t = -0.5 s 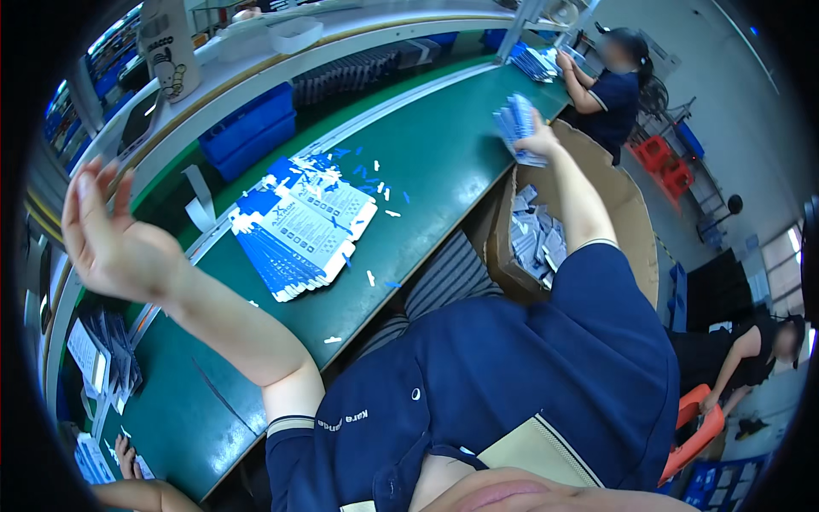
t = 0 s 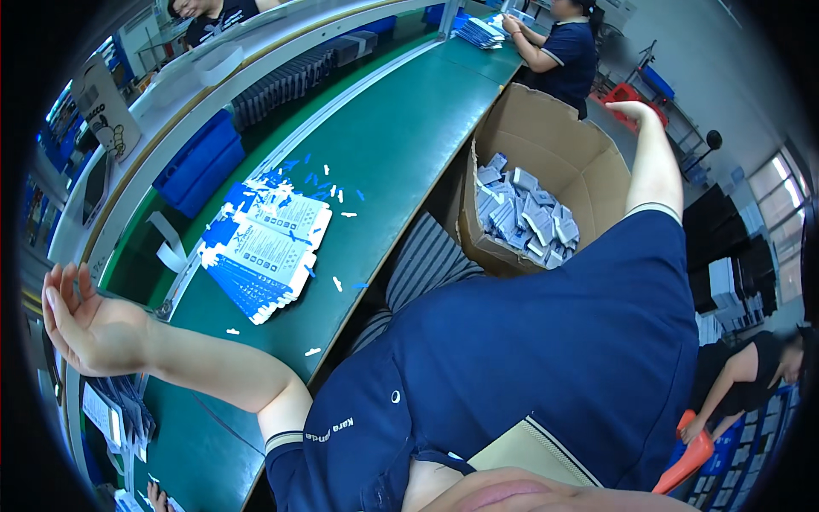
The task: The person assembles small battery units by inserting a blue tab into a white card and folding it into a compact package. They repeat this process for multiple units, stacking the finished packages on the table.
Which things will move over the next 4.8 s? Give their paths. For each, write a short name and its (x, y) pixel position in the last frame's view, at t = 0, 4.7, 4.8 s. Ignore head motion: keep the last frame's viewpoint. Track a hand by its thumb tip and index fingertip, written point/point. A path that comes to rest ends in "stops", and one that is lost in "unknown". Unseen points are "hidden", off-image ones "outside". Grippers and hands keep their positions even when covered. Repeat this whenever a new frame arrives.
left hand: (55, 302)/(53, 276) (261, 245)/(222, 218) (267, 258)/(224, 228)
right hand: (605, 106)/(622, 109) (327, 206)/(273, 216) (303, 206)/(254, 208)

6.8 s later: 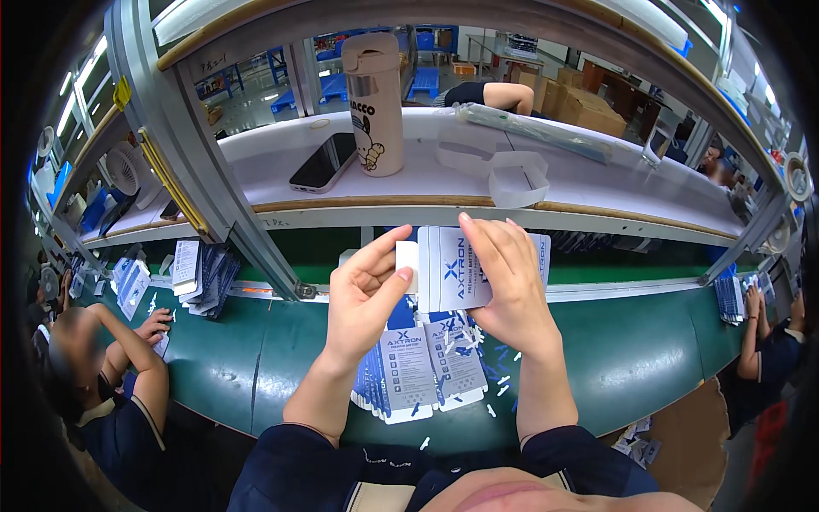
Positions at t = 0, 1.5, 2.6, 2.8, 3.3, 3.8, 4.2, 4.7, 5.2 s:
blue-and-white Axtron battery box: (467, 268) (493, 273) (468, 268) (465, 267) (416, 249) (469, 243) (477, 257) (412, 258) (468, 266)
left hand: (410, 268)/(414, 230) (418, 286)/(423, 272) (441, 292)/(434, 266) (449, 306)/(426, 297) (398, 275)/(395, 278) (456, 313)/(442, 320) (457, 323)/(425, 339) (374, 256)/(405, 267) (462, 312)/(453, 320)
right hand: (469, 285)/(462, 219) (467, 302)/(445, 249) (458, 299)/(445, 277) (463, 306)/(450, 268) (439, 325)/(448, 332) (499, 277)/(482, 261) (531, 258)/(496, 248) (436, 315)/(436, 323) (500, 257)/(480, 265)

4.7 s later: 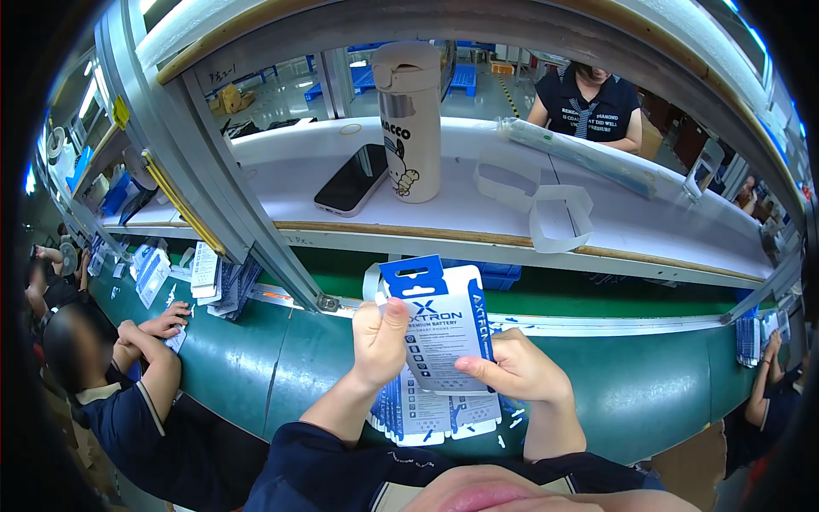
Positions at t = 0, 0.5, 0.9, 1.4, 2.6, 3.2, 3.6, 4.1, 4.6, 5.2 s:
blue-and-white Axtron battery box: (439, 328) (497, 340) (497, 339) (470, 313) (463, 329) (464, 345) (467, 335) (464, 330) (469, 331) (469, 323)
left hand: (398, 300)/(430, 308) (484, 359)/(474, 361) (489, 380)/(468, 367) (465, 341)/(471, 329) (465, 358)/(484, 293) (464, 314)/(461, 294) (459, 311)/(461, 283) (458, 308)/(465, 283) (462, 315)/(462, 278) (460, 313)/(466, 290)
right hand: (458, 361)/(456, 365) (531, 312)/(508, 314) (538, 315)/(513, 314) (484, 334)/(474, 319) (476, 332)/(497, 285) (478, 314)/(485, 311) (480, 310)/(489, 283) (478, 313)/(476, 286) (479, 314)/(479, 282) (483, 311)/(480, 294)

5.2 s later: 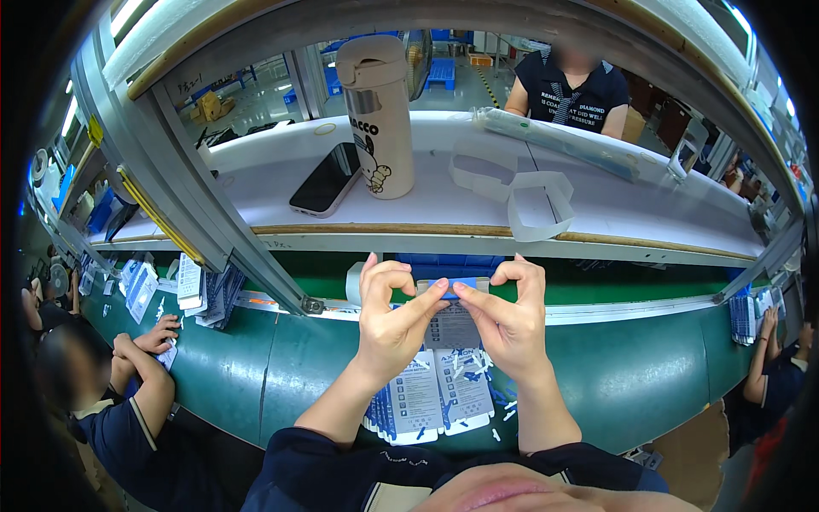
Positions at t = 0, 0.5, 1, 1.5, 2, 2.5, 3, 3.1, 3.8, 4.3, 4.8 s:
blue-and-white Axtron battery box: (452, 317) (453, 318) (449, 306) (450, 318) (451, 338) (448, 346) (442, 351) (442, 350) (445, 330) (459, 336) (454, 331)
left hand: (443, 308)/(447, 284) (444, 309)/(448, 288) (435, 307)/(445, 294) (439, 309)/(442, 300) (448, 316)/(438, 311) (450, 336)/(434, 333) (451, 336)/(435, 334) (451, 335)/(434, 332) (448, 315)/(440, 281) (440, 316)/(429, 266) (434, 316)/(415, 283)
right hand: (466, 305)/(460, 287) (466, 305)/(458, 288) (467, 307)/(472, 290) (477, 297)/(483, 280) (459, 321)/(459, 312) (452, 345)/(454, 340) (452, 338)/(450, 334) (452, 340)/(449, 336) (470, 310)/(468, 309) (481, 303)/(493, 254) (472, 305)/(488, 298)

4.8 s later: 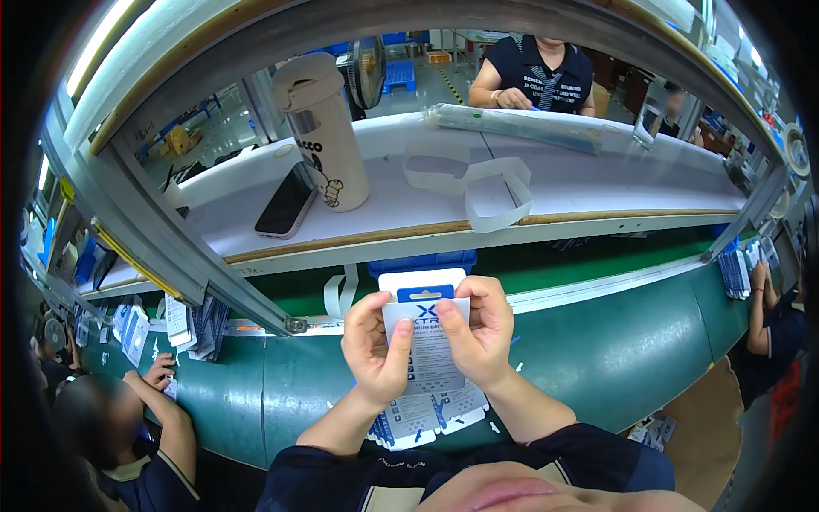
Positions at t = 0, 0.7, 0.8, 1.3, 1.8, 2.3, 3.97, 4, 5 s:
blue-and-white Axtron battery box: (425, 333) (419, 356) (419, 355) (421, 360) (427, 362) (415, 317) hidden hidden hidden
blue-and-white Axtron battery box: (412, 413) (412, 413) (412, 413) (412, 413) (412, 413) (412, 413) (409, 372) (414, 373) (462, 377)
left hand: (404, 321)/(379, 291) (371, 312)/(374, 306) (369, 316)/(369, 307) (385, 323)/(374, 324) (422, 330)/(403, 326) (390, 303)/(384, 295) (388, 281)/(397, 264) (382, 277)/(391, 262) (450, 343)/(470, 322)
right hand: (438, 304)/(454, 296) (429, 306)/(424, 294) (433, 309)/(426, 294) (435, 312)/(440, 309) (424, 316)/(450, 315) (405, 339)/(426, 268) (490, 360)/(443, 318) (499, 355)/(445, 315) (509, 366)/(520, 320)

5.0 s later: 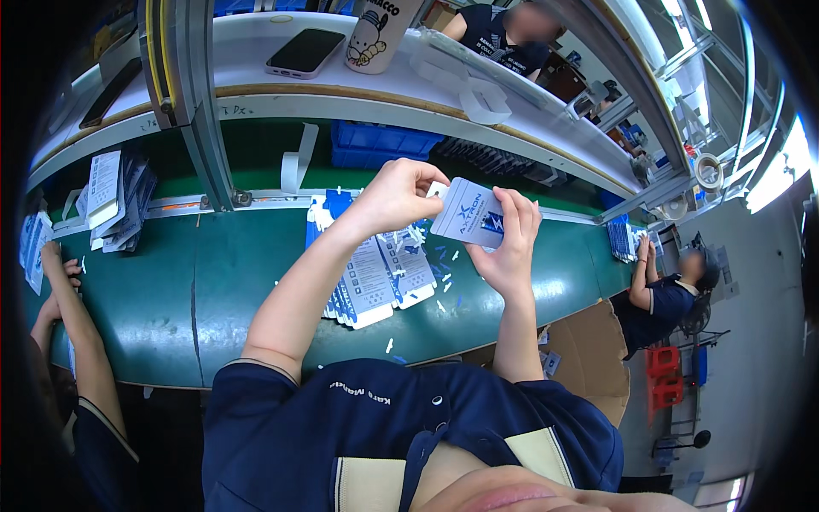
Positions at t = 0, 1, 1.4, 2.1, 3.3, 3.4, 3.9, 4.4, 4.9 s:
blue-and-white Axtron battery box: (473, 214) (486, 212) (481, 219) (480, 216) (474, 198) (470, 198) (454, 155) (458, 119) (446, 148)
left hand: (434, 204)/(447, 191) (447, 205)/(455, 185) (452, 221)/(468, 201) (444, 210)/(456, 199) (460, 199)/(456, 178) (462, 198)/(457, 158) (423, 152)/(422, 144) (401, 134)/(400, 151) (422, 146)/(422, 152)
right hand: (469, 238)/(497, 190) (489, 233)/(511, 195) (478, 236)/(510, 199) (477, 237)/(500, 199) (446, 239)/(476, 186) (446, 246)/(465, 187) (467, 161)/(428, 153) (438, 173)/(419, 175) (450, 145)/(429, 154)

